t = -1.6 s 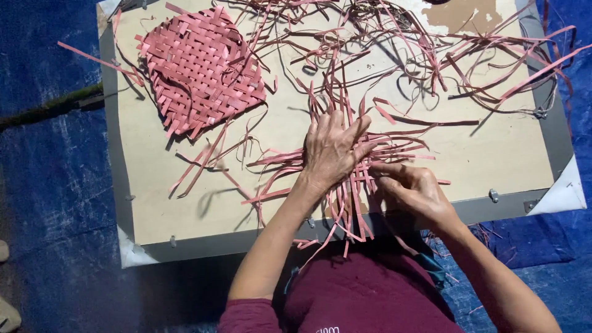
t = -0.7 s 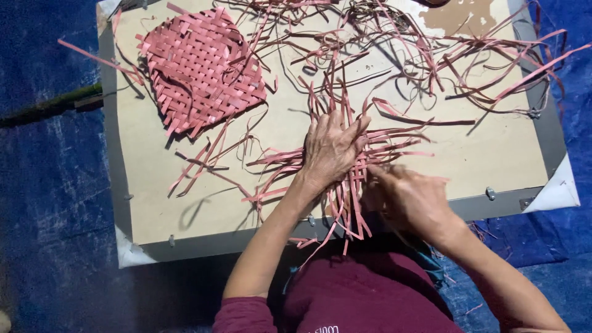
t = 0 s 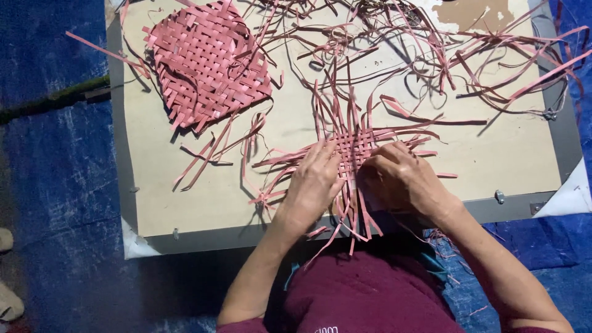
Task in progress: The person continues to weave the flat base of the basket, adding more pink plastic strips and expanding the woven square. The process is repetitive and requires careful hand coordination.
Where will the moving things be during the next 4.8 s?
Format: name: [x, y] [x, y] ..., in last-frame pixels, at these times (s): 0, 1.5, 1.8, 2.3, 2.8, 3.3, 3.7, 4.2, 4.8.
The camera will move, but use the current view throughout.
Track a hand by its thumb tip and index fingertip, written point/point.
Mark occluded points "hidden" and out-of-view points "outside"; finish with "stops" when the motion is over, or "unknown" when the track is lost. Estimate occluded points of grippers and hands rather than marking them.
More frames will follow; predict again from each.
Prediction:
small pink woven base with long loose ends: [350, 155] [339, 161] [339, 158] stops
left hand: [343, 182]/[340, 158] [315, 151]/[320, 133] [318, 152]/[329, 139] [318, 153]/[328, 140] [315, 153]/[326, 130] [321, 176]/[319, 149] [305, 168]/[307, 150] [300, 153]/[310, 144] [307, 159]/[300, 141]
right hand: [376, 175]/[372, 167] [381, 165]/[346, 136] [379, 183]/[347, 130] [367, 184]/[351, 135] [368, 179]/[350, 131] [368, 180]/[347, 132] [366, 180]/[348, 133] [372, 183]/[348, 133] [362, 180]/[347, 135]

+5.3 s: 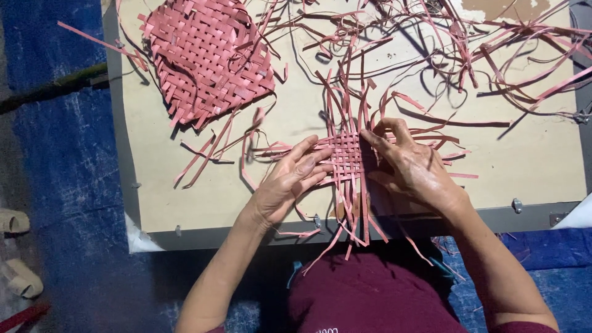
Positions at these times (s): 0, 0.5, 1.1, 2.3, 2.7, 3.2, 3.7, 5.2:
small pink woven base with long loose ends: [349, 155] [348, 156] [348, 152] [349, 153] [350, 153] [351, 153] [358, 148] [371, 148]
left hand: [314, 161]/[316, 135] [331, 171]/[322, 137] [333, 176]/[340, 161] [332, 176]/[340, 167] [332, 175]/[341, 165] [333, 175]/[343, 163] [331, 175]/[344, 163] [367, 141]/[385, 129]
right hand: [378, 181]/[359, 130] [377, 181]/[365, 129] [381, 175]/[360, 125] [381, 178]/[360, 125] [382, 179]/[359, 124] [392, 182]/[359, 124] [404, 159]/[386, 134] [390, 187]/[387, 163]

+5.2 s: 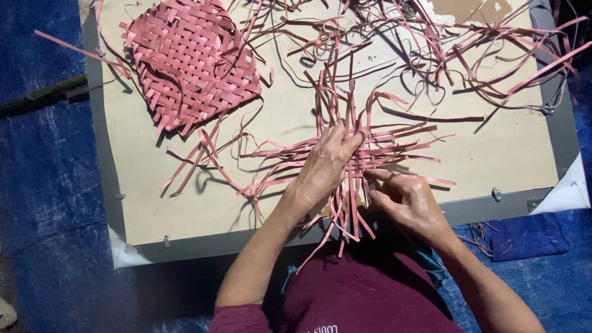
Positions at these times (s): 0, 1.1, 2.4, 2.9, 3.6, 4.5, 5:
small pink woven base with long loose ends: [350, 156] [352, 157] [347, 157] [341, 150] stops
long pink plastic strip: hidden hidden hidden [406, 24] [375, 1] [293, 86] [354, 40]
left hand: [346, 150]/[362, 138] [353, 148]/[370, 134] [369, 163]/[362, 122] [366, 163]/[358, 118] [363, 154]/[357, 120] [199, 104]/[214, 98] [189, 110]/[198, 96]
right hand: [369, 193]/[366, 170] [372, 191]/[369, 167] [465, 96]/[457, 107] [392, 27]/[415, 21] [398, 45]/[397, 44] [417, 48]/[419, 49] [404, 5]/[409, 7]

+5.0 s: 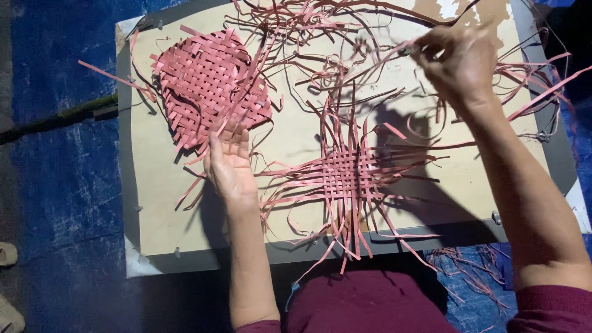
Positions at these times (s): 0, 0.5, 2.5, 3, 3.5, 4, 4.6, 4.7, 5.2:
tangled bunch of pink strips: [509, 91] [509, 91] [509, 91] [509, 91] [509, 91] [509, 91] [519, 82] [506, 86] [462, 9]
long pink plastic strip: [363, 73] [373, 8] hidden hidden hidden hidden hidden hidden hidden
long pink plastic strip: hidden hidden hidden [411, 31] [399, 6] [422, 44] stops
left hand: [212, 134]/[220, 121] [218, 135]/[227, 125] [279, 147]/[281, 135] [282, 146]/[285, 136] [282, 149]/[285, 138] [286, 151]/[288, 141] [295, 155]/[296, 144] [293, 155]/[296, 144] [288, 156]/[289, 145]
right hand: [409, 43]/[413, 45] [410, 11]/[428, 8] outside [424, 36]/[435, 30] [406, 26]/[412, 26] [496, 47]/[501, 38] [532, 96]/[541, 70] [533, 92]/[543, 72] [473, 3]/outside

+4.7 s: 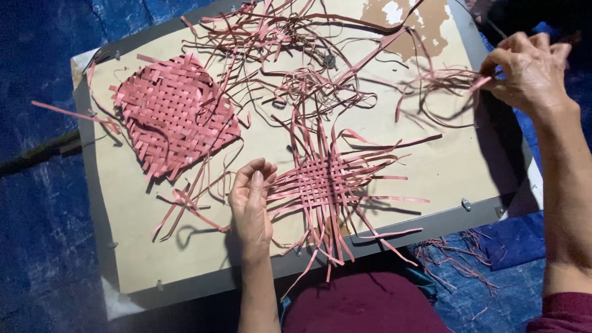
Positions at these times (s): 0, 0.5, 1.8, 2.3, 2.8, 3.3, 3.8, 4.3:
small pink woven base with long loose ends: [322, 181] [322, 181] [328, 181] [334, 178] stops
tangled bunch of pink strips: [449, 85] [395, 22] [368, 52] stops
left hand: [260, 174]/[262, 162] [255, 175]/[256, 164] [341, 200]/[338, 170] [342, 184]/[341, 166] [350, 194]/[349, 162] [352, 198]/[355, 153] stops
right hand: [477, 86]/[483, 67] [408, 13]/[406, 8] [390, 207]/[389, 205] [363, 207]/[364, 192] [366, 205]/[364, 196] [364, 207]/[357, 187] [435, 140]/[426, 138] [433, 74]/[435, 71]

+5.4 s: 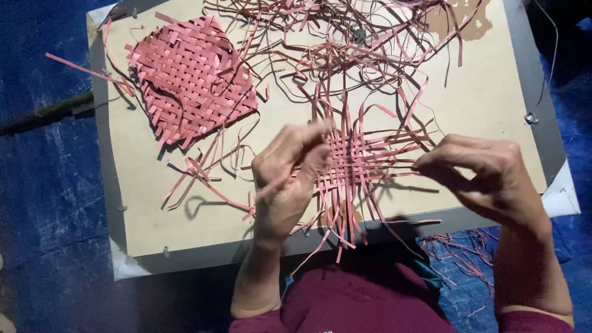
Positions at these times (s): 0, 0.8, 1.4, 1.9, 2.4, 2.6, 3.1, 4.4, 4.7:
small pink woven base with long loose ends: [340, 164] [340, 164] [340, 164] [340, 164] [336, 160] [334, 161] [325, 164] stops
long pink plastic strip: [361, 166] [353, 125] [345, 150] [452, 68] [418, 80] [417, 80] [470, 55] [312, 116] [305, 126]
left hand: [332, 151]/[327, 122] [298, 128]/[302, 109] [305, 109]/[307, 109] [322, 115]/[336, 90] [349, 115]/[349, 114] [340, 110]/[345, 114] [288, 93]/[286, 79] [291, 123]/[288, 109] [289, 131]/[291, 125]
right hand: [419, 171]/[416, 166] [392, 141]/[390, 130] [388, 164]/[378, 148] [460, 121]/[461, 111] [448, 126]/[442, 123] [445, 128]/[441, 126] [477, 116]/[478, 108] [336, 131]/[331, 123] [328, 138]/[325, 130]

